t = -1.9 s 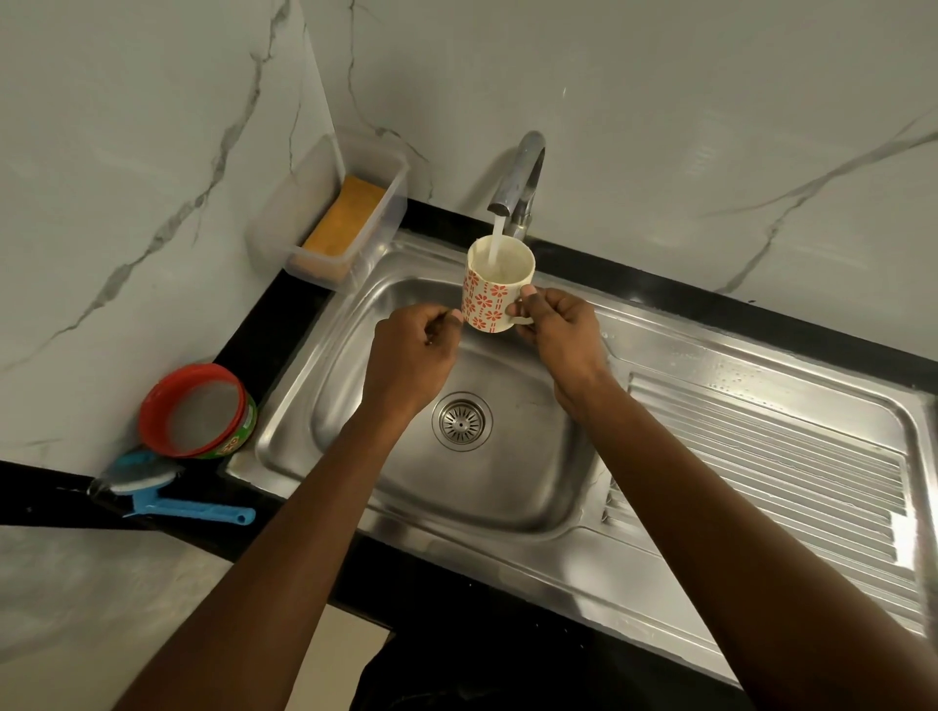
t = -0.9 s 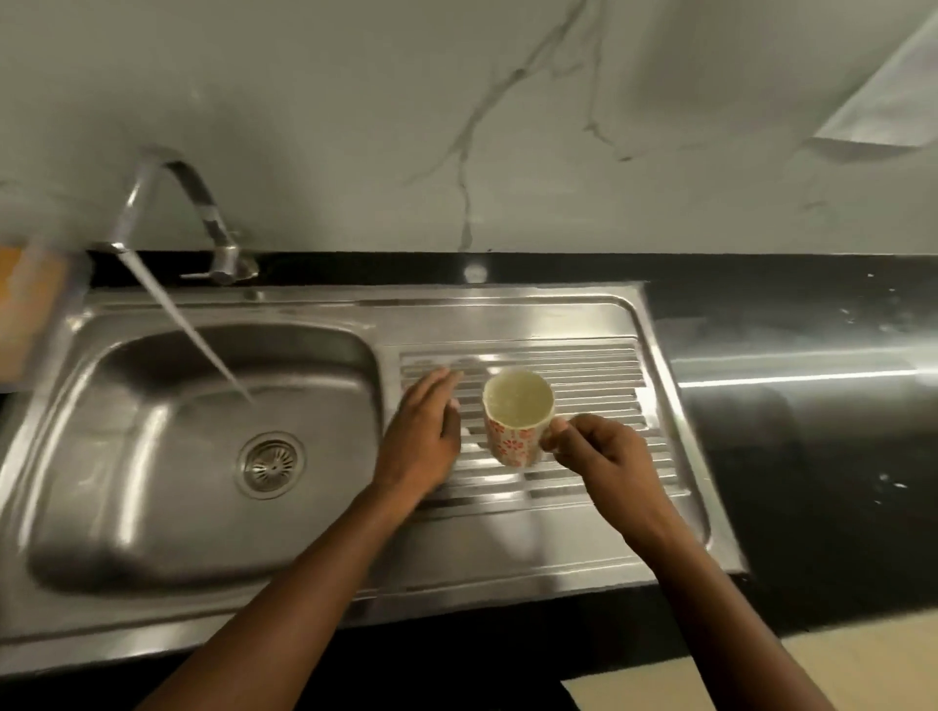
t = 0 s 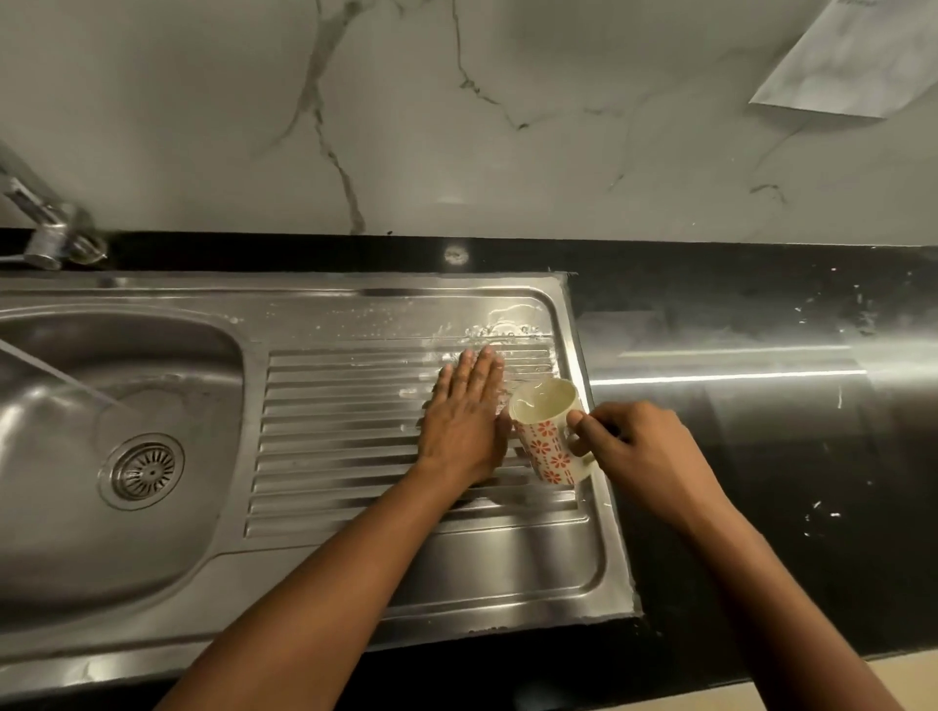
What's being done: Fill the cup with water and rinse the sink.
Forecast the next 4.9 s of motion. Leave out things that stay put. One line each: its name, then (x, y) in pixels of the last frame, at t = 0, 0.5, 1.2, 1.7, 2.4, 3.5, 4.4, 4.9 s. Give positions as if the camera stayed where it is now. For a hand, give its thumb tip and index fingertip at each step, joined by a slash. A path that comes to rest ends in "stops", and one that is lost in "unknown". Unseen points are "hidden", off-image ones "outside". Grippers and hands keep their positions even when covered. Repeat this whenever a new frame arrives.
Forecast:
cream mug with red flowers: (550, 430) (568, 386) (568, 357) (531, 343) (521, 323) (572, 373) (567, 430) (478, 426)
left hand: (509, 414)/(495, 353) (559, 392)/(543, 322) (564, 383)/(558, 325) (474, 342)/(443, 306) (491, 340)/(474, 300) (502, 354)/(492, 313) (552, 448)/(549, 387) (404, 423)/(378, 381)
right hand: (572, 409)/(575, 444) (581, 356)/(596, 396) (579, 326)/(596, 364) (538, 313)/(556, 346) (521, 296)/(547, 308) (590, 343)/(598, 382) (580, 395)/(595, 427) (472, 395)/(507, 407)

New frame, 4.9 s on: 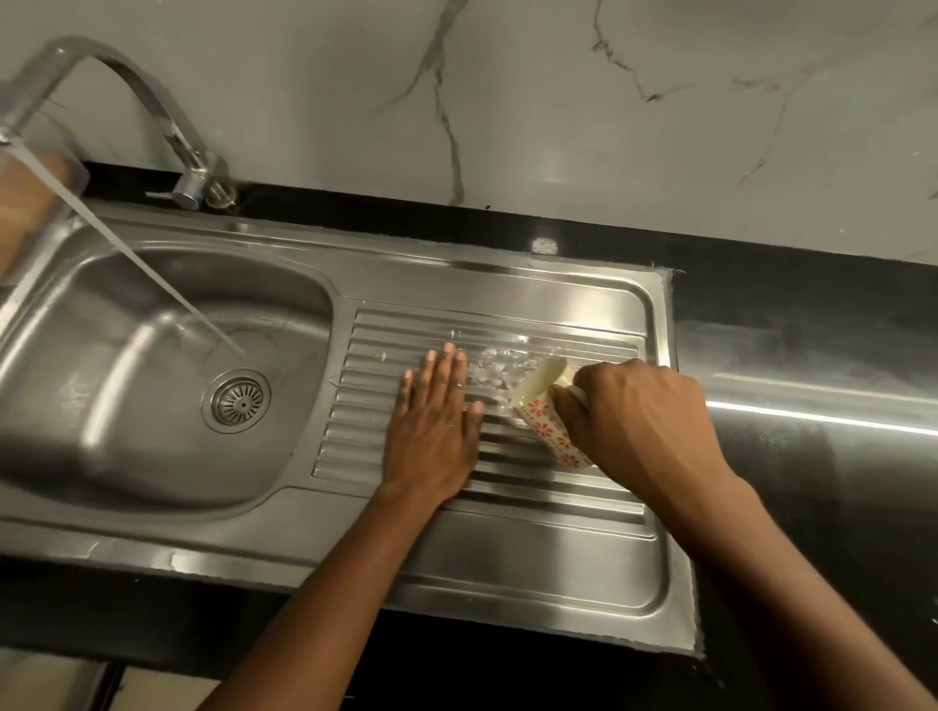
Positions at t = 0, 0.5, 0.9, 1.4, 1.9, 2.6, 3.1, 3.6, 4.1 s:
cream mug with red flowers: (553, 412) (637, 484) (614, 409) (593, 403) (443, 303) (443, 454) (265, 472) (149, 421) (55, 324)
left hand: (474, 399)/(454, 352) (569, 429)/(564, 374) (599, 422)/(603, 359) (425, 355)/(393, 314) (417, 327)/(398, 296) (333, 452)/(322, 399) (265, 455)/(284, 404) (103, 406)/(141, 406) outside/(28, 368)
right hand: (553, 379)/(587, 398) (659, 438)/(681, 487) (618, 368)/(659, 406) (598, 361)/(611, 401) (447, 289)/(472, 310) (464, 435)/(465, 471) (293, 468)/(284, 525) (174, 433)/(157, 475) (72, 327)/(92, 372)

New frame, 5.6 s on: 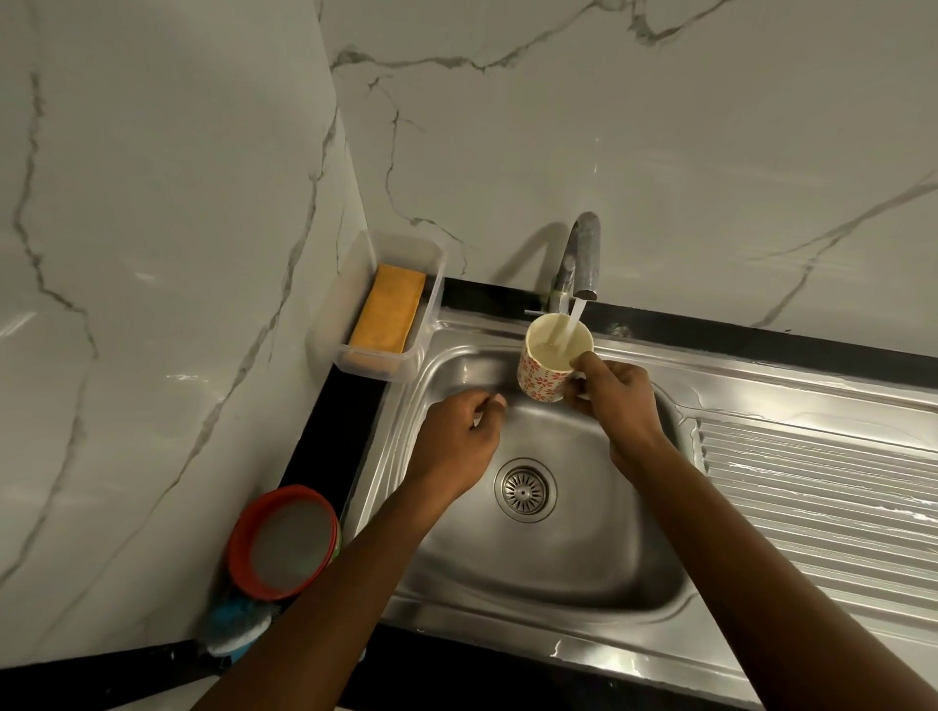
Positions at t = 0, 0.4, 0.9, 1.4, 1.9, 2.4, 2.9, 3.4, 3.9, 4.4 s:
cream mug with red flowers: (554, 356) (557, 355) (558, 355) (559, 352) (559, 346) (566, 350) (644, 420) (643, 392) (628, 394) (601, 378)
left hand: (498, 395)/(502, 419) (502, 395)/(508, 412) (503, 396)/(505, 417) (501, 393)/(505, 415) (508, 393)/(514, 411) (517, 397)/(515, 419) (588, 435)/(590, 392) (623, 409)/(606, 365) (581, 428)/(575, 372) (566, 450)/(565, 406)
right hand: (581, 360)/(566, 379) (584, 359)/(569, 377) (586, 357)/(571, 374) (585, 353)/(570, 371) (587, 346)/(572, 364) (595, 349)/(577, 366) (671, 419)/(657, 438) (660, 372)/(660, 398) (645, 375)/(645, 398) (618, 363)/(614, 382)

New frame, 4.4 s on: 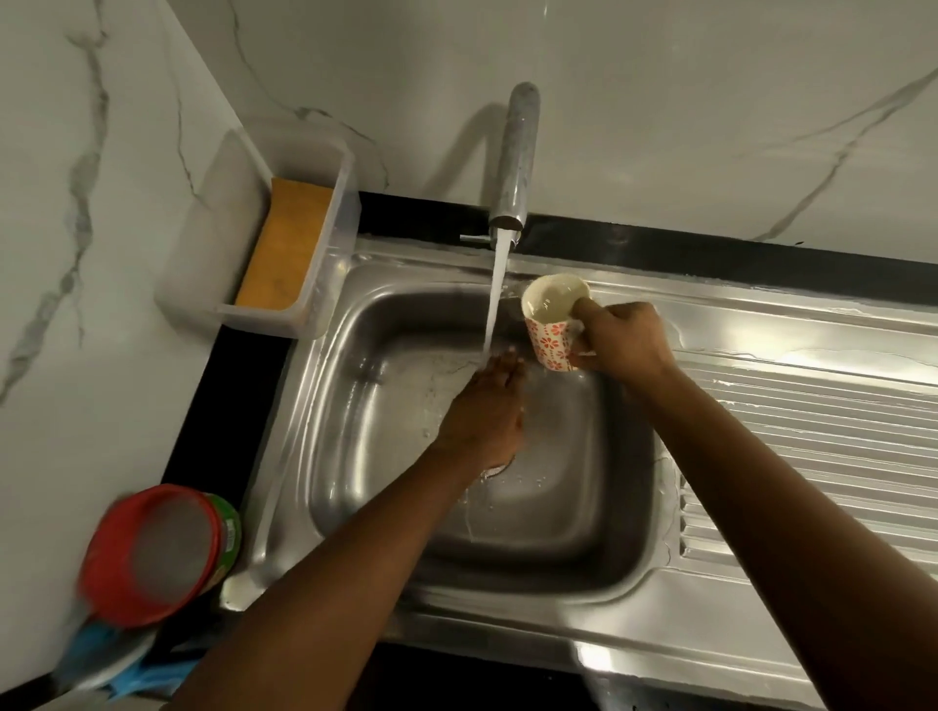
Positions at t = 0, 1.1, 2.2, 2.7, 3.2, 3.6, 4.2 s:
cream mug with red flowers: (557, 323) (416, 336) (352, 357) (392, 417) (387, 485) (385, 454) (504, 482)
left hand: (519, 406)/(519, 352) (430, 343)/(416, 278) (359, 429)/(360, 352) (333, 475)/(340, 412) (328, 507)/(327, 447) (369, 533)/(360, 484) (413, 552)/(393, 564)
right hand: (578, 303)/(574, 326) (443, 326)/(417, 345) (374, 344)/(382, 375) (416, 400)/(414, 432) (407, 460)/(422, 498) (399, 449)/(412, 479) (516, 457)/(523, 489)

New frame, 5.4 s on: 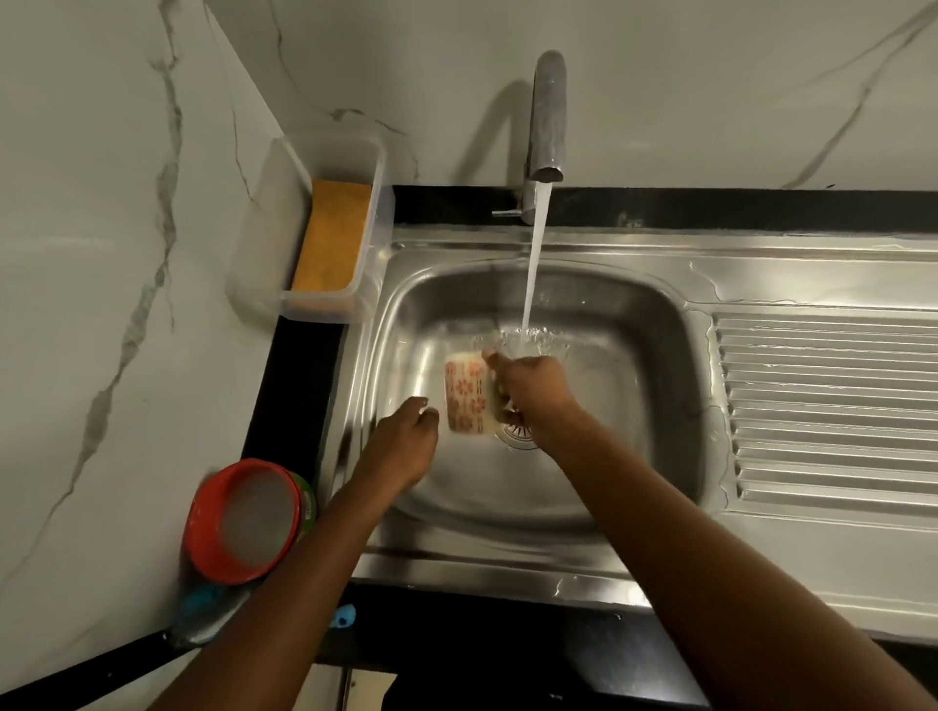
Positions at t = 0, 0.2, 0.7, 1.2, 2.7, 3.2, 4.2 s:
cream mug with red flowers: (471, 393) (539, 375) (538, 368) (540, 373) (580, 351) (737, 324) (814, 430)
left hand: (431, 410)/(430, 400) (444, 398)/(446, 393) (449, 392)/(457, 399) (465, 383)/(474, 387) (509, 372)/(520, 377) (661, 296)/(645, 303) (716, 365)/(689, 368)
right hand: (488, 354)/(491, 387) (546, 358)/(540, 379) (564, 351)/(551, 367) (553, 362)/(544, 382) (613, 332)/(600, 354) (743, 283)/(746, 314) (853, 412)/(845, 445)

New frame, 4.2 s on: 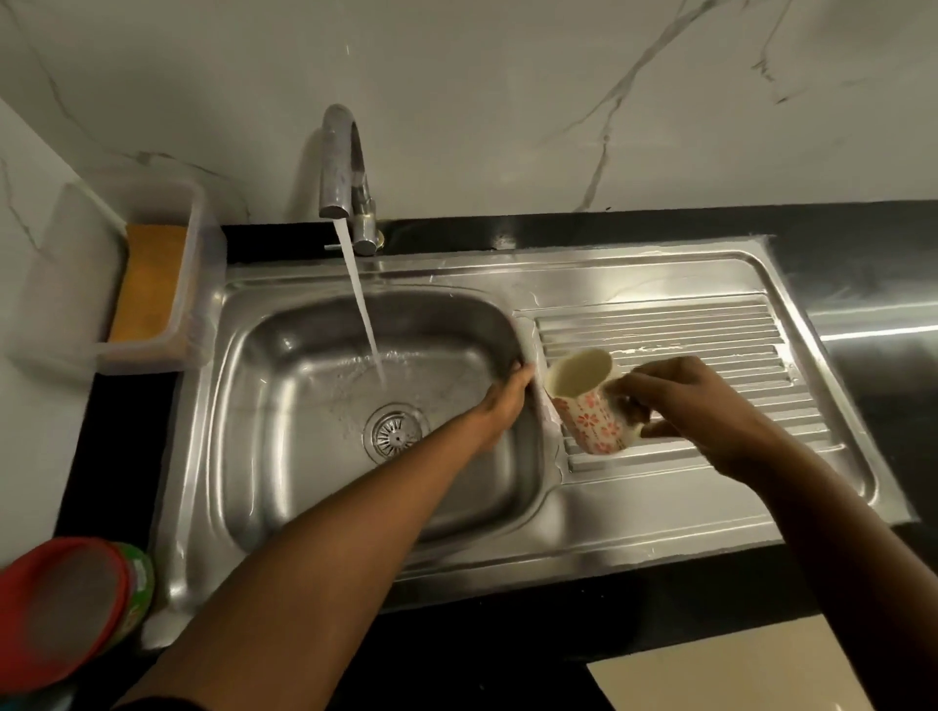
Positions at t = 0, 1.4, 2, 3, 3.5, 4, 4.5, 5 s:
cream mug with red flowers: (591, 400) (464, 532) (450, 477) (477, 441) (447, 405) (415, 376) (412, 380) (410, 385)
chrome faucet lever: (336, 246) (336, 246) (336, 246) (336, 246) (336, 246) (336, 246) (350, 227) (345, 226)
left hand: (540, 360)/(528, 366) (435, 544)/(419, 556) (394, 542)/(365, 569) (374, 486)/(375, 507) (317, 363)/(328, 363) (325, 241)/(328, 239) (341, 232)/(348, 222) (324, 270)/(346, 262)
right hand: (613, 382)/(611, 408) (459, 532)/(487, 532) (450, 473)/(476, 475) (504, 440)/(537, 477) (479, 407)/(473, 447) (444, 376)/(434, 414) stops

